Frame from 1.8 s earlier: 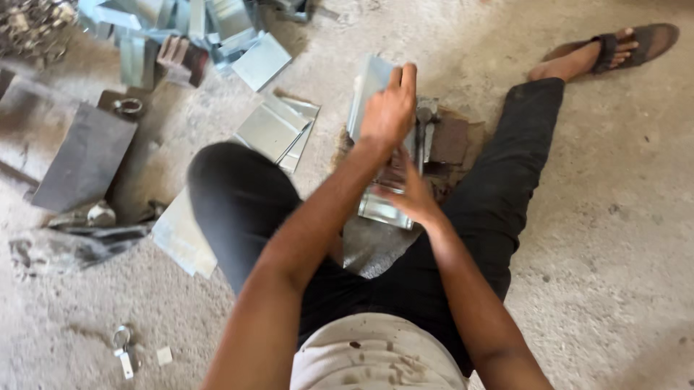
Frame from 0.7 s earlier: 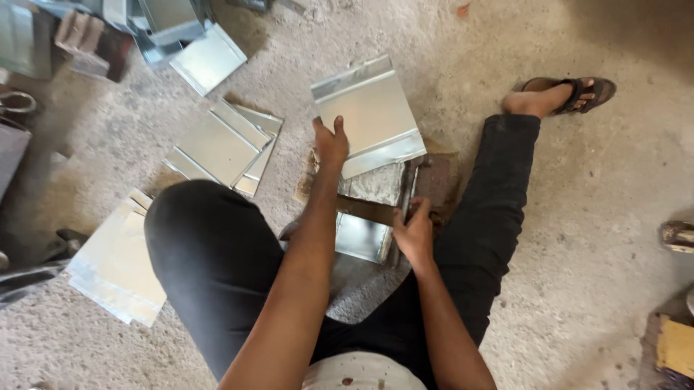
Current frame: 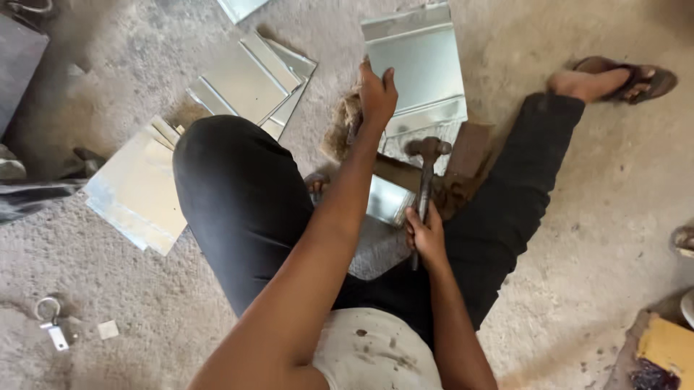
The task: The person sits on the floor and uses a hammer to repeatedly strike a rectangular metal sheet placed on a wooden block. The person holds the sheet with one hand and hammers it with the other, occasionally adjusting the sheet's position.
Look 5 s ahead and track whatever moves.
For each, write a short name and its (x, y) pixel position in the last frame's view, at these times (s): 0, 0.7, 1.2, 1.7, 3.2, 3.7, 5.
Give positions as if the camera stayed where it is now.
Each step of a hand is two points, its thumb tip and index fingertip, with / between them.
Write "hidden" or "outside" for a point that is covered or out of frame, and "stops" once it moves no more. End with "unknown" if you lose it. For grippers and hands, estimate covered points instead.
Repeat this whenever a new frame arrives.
grooved rectangular metal sheet: (415, 69) (426, 72) (428, 78) (422, 80) (413, 87) (402, 88) (406, 86)
hammer: (425, 191) (680, 368) (615, 232) (470, 174) outside (572, 181) (540, 183)
left hand: (390, 73)/(373, 64) (400, 74)/(383, 63) (399, 81)/(380, 68) (396, 77)/(376, 61) (393, 91)/(368, 76) (383, 91)/(360, 76) (384, 88)/(360, 76)
right hand: (409, 210)/(411, 214) (621, 302)/(582, 272) (595, 272)/(540, 266) (475, 206)/(458, 218) (662, 330)/(618, 277) (556, 237)/(517, 224) (516, 201)/(489, 200)

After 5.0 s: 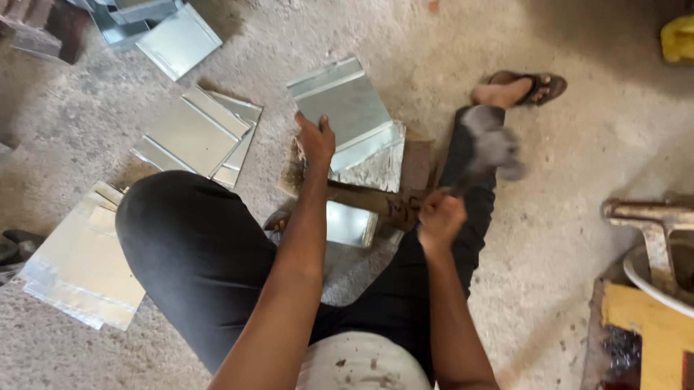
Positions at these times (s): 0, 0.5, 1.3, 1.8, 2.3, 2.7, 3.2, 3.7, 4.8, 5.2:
grooved rectangular metal sheet: (343, 114) (342, 114) (345, 115) (347, 117) (347, 116) (347, 113) (349, 114) (351, 114) (358, 124) (356, 120)
hammer: (468, 179) (417, 181) (575, 187) (558, 179) (502, 168) (390, 189) (408, 194) (507, 209) (559, 250) (396, 197)
left hand: (323, 117)/(300, 110) (325, 123)/(301, 115) (326, 121)/(305, 113) (326, 120)/(305, 113) (326, 120)/(303, 115) (326, 118)/(306, 112) (330, 116)/(306, 109) (330, 120)/(306, 113) (333, 126)/(313, 121) (330, 126)/(313, 121)
right hand: (455, 198)/(433, 202) (415, 188)/(413, 201) (519, 206)/(489, 199) (521, 218)/(487, 214) (494, 207)/(466, 220) (401, 210)/(395, 217) (391, 221)/(390, 229) (469, 232)/(450, 220) (499, 267)/(467, 250) (411, 231)/(398, 244)

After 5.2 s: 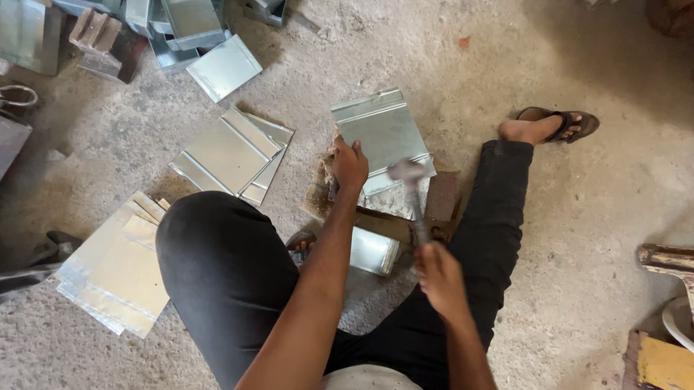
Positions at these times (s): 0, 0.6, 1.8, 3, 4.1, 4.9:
grooved rectangular metal sheet: (383, 141) (375, 135) (368, 141) (348, 162) (375, 137) (376, 139)
hammer: (418, 217) (404, 219) (410, 218) (429, 211) (448, 234) (643, 317)
left hand: (357, 145)/(341, 138) (348, 136)/(335, 130) (343, 142)/(328, 136) (320, 160)/(285, 164) (363, 138)/(339, 133) (362, 142)/(339, 135)
right hand: (430, 251)/(416, 263) (414, 249)/(404, 262) (414, 232)/(404, 246) (426, 222)/(417, 237) (439, 266)/(423, 266) (630, 342)/(584, 292)

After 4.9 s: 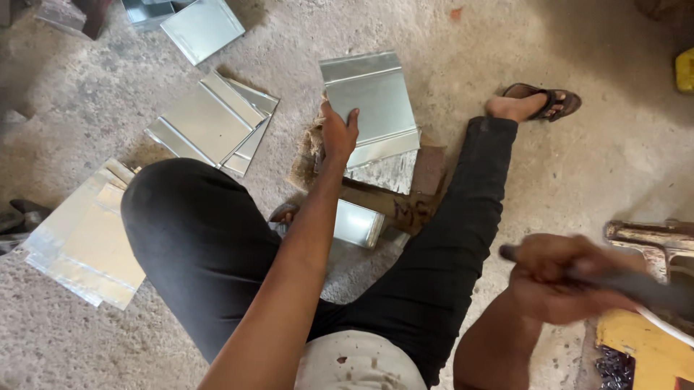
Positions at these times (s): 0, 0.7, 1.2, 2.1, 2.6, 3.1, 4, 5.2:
grooved rectangular metal sheet: (370, 109) (356, 110) (356, 112) (354, 112) (350, 115) (350, 114) (353, 114) (362, 111)
hammer: (629, 286) (645, 291) (511, 181) (603, 246) (609, 176) (507, 160) (429, 184) (416, 191)
left hand: (356, 113)/(332, 104) (343, 110)/(321, 101) (341, 112)/(318, 104) (339, 116)/(318, 107) (336, 117)/(313, 107) (334, 118)/(312, 108) (335, 115)/(312, 104) (353, 117)/(324, 106)
right hand: (615, 308)/(573, 263) (631, 304)/(596, 260) (497, 220)/(473, 218) (514, 225)/(492, 214) (559, 205)/(527, 202) (500, 199)/(477, 211) (433, 199)/(426, 211) (418, 211)/(413, 220)

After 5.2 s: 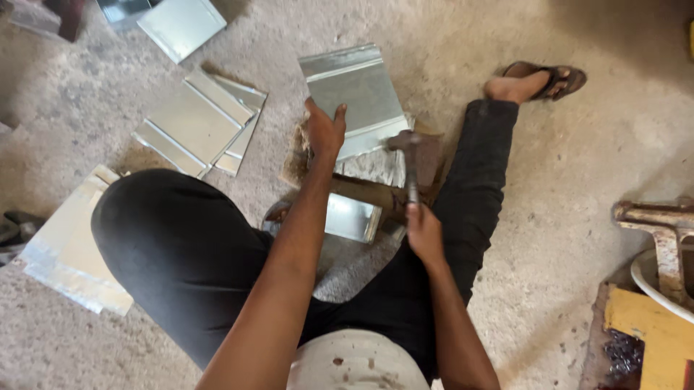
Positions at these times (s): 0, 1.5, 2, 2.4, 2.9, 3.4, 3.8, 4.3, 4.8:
hammer: (412, 182) (532, 181) (497, 165) (413, 186) (422, 181) (563, 248) (494, 163) (432, 173) (391, 187)
right hand: (413, 203)/(410, 211) (499, 226)/(473, 231) (482, 207)/(463, 216) (420, 208)/(413, 217) (422, 200)/(413, 213) (485, 244)/(470, 231) (481, 211)/(464, 217) (439, 209)/(428, 223) (399, 213)/(398, 223)

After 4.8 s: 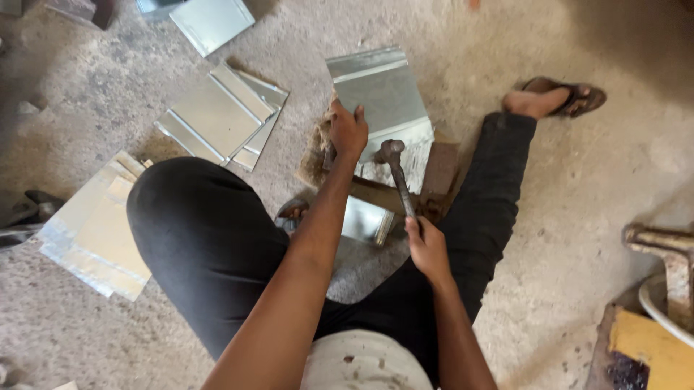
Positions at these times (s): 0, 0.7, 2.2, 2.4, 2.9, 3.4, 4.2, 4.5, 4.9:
grooved rectangular metal sheet: (380, 105) (383, 107) (383, 96) (382, 98) (380, 95) (416, 79) (387, 114) (387, 114) (379, 120)
hammer: (403, 190) (437, 187) (410, 185) (402, 183) (408, 186) (425, 203) (413, 208) (412, 212) (412, 221)
left hand: (362, 107)/(339, 98) (361, 109)/(341, 102) (356, 101)/(338, 93) (354, 102)/(338, 93) (350, 107)/(335, 98) (383, 123)/(365, 109) (368, 149)/(387, 135) (374, 155)/(381, 143) (383, 158)/(379, 150)
right hand: (410, 216)/(408, 226) (437, 223)/(422, 234) (402, 217)/(399, 220) (410, 216)/(405, 230) (409, 214)/(404, 224) (416, 213)/(420, 209) (401, 222)/(400, 229) (403, 219)/(401, 232) (417, 221)/(400, 219)

